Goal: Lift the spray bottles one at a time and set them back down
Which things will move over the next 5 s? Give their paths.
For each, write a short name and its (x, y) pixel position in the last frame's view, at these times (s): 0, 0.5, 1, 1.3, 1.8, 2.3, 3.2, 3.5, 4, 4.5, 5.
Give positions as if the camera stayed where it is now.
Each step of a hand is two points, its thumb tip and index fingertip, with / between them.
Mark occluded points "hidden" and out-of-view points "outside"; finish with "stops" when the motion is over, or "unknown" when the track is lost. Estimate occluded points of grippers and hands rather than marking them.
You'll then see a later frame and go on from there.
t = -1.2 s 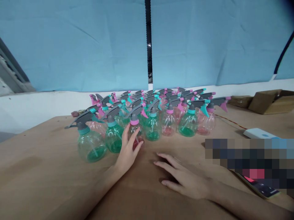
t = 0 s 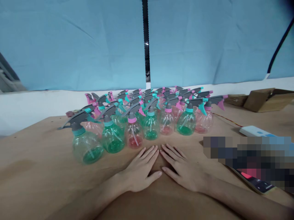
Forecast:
green spray bottle: hidden hidden hidden hidden hidden hidden (150, 98) (148, 70) (163, 132) (160, 141) (160, 143)
left hand: (161, 174)/(158, 151) (161, 172)/(159, 151) (161, 172)/(159, 151) (161, 172)/(159, 151) (161, 172)/(158, 151) (157, 159)/(159, 154) (147, 89)/(145, 86) (141, 51)/(135, 49) (150, 111)/(145, 111) (150, 119)/(147, 119) (162, 129)/(165, 118)

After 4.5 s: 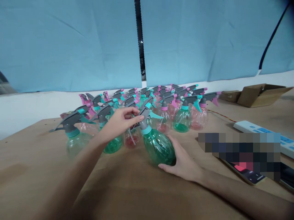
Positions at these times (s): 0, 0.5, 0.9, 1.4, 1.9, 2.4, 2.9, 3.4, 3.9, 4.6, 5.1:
green spray bottle: (156, 140) (156, 141) (154, 142) (154, 143) (152, 141) (152, 143) (151, 143) (151, 143) (152, 143) (154, 134) (151, 126)
left hand: (145, 118)/(142, 118) (157, 128)/(160, 117) (154, 127)/(158, 123) (153, 129)/(159, 124) (152, 127)/(158, 117) (151, 128)/(154, 122) (153, 127)/(160, 120) (152, 128)/(159, 121) (154, 127)/(159, 120) (159, 144)/(148, 124) (152, 143)/(155, 125)
right hand: (161, 164)/(165, 133) (162, 166)/(164, 135) (161, 169)/(163, 138) (160, 171)/(163, 138) unknown

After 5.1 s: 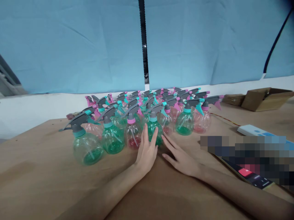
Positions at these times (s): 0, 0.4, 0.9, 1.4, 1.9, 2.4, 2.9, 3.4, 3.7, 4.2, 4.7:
green spray bottle: (154, 128) (152, 126) (151, 123) (149, 121) stops
left hand: (154, 145)/(157, 127) (153, 144)/(158, 127) (152, 141)/(157, 127) (137, 147)/(140, 142) (131, 147)/(133, 147) (133, 148)/(135, 149) (144, 161)/(151, 153) (148, 166)/(154, 152) (148, 166)/(154, 152) (146, 164)/(153, 158) (168, 94)/(173, 91)
right hand: (165, 155)/(161, 136) (160, 151)/(160, 132) (158, 150)/(158, 132) (157, 149)/(153, 133) (157, 148)/(153, 132) (156, 147)/(153, 133) (161, 164)/(155, 150) (162, 164)/(155, 151) (162, 165)/(156, 151) (163, 163)/(157, 154) (164, 161)/(157, 156)

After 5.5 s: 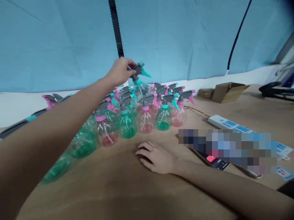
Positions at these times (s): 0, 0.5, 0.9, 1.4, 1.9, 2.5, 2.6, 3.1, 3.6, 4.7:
pale green spray bottle: (140, 87) (133, 111) (124, 146) (122, 145) (129, 147) (123, 150) stops
right hand: (141, 160)/(135, 156) (146, 152)/(142, 143) (147, 157)/(139, 150) (149, 150)/(141, 146) (151, 154)/(141, 145) (147, 162)/(137, 156) stops

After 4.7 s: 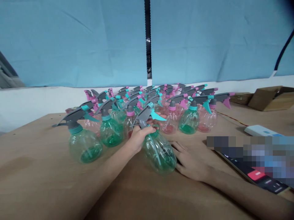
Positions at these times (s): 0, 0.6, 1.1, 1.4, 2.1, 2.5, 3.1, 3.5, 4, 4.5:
pale green spray bottle: (156, 143) (157, 143) (167, 142) (176, 131) (171, 118) (170, 116) stops
left hand: (157, 128)/(162, 115) (158, 129)/(163, 119) (174, 133)/(167, 119) (170, 151)/(166, 128) (158, 170)/(163, 157) (158, 169)/(163, 158) (151, 161)/(156, 150) (151, 161)/(156, 151) (151, 162)/(156, 151) (153, 148)/(158, 146)
right hand: (172, 160)/(162, 152) (174, 154)/(164, 147) (167, 165)/(176, 133) (176, 147)/(185, 126) (171, 130)/(178, 112) (168, 127)/(174, 110) (162, 160)/(158, 148) (163, 160)/(158, 149) (163, 160)/(157, 149) (163, 159)/(157, 151)

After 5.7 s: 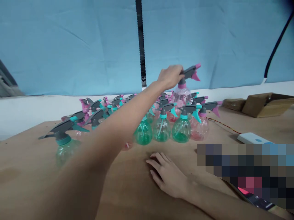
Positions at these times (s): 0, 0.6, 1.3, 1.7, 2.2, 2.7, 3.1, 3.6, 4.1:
pink spray bottle: (182, 90) (148, 148) (143, 151) (141, 154) stops
left hand: (181, 76)/(181, 77) (128, 120)/(130, 123) (131, 132)/(131, 129) (141, 143)/(146, 125) (137, 141)/(144, 126) (138, 143)/(146, 130) (138, 142)/(144, 128) (137, 141)/(144, 129) (138, 141)/(143, 126)
right hand: (153, 171)/(146, 163) (163, 150)/(157, 145) (150, 181)/(152, 146) (148, 190)/(148, 149) (153, 173)/(147, 159) stops

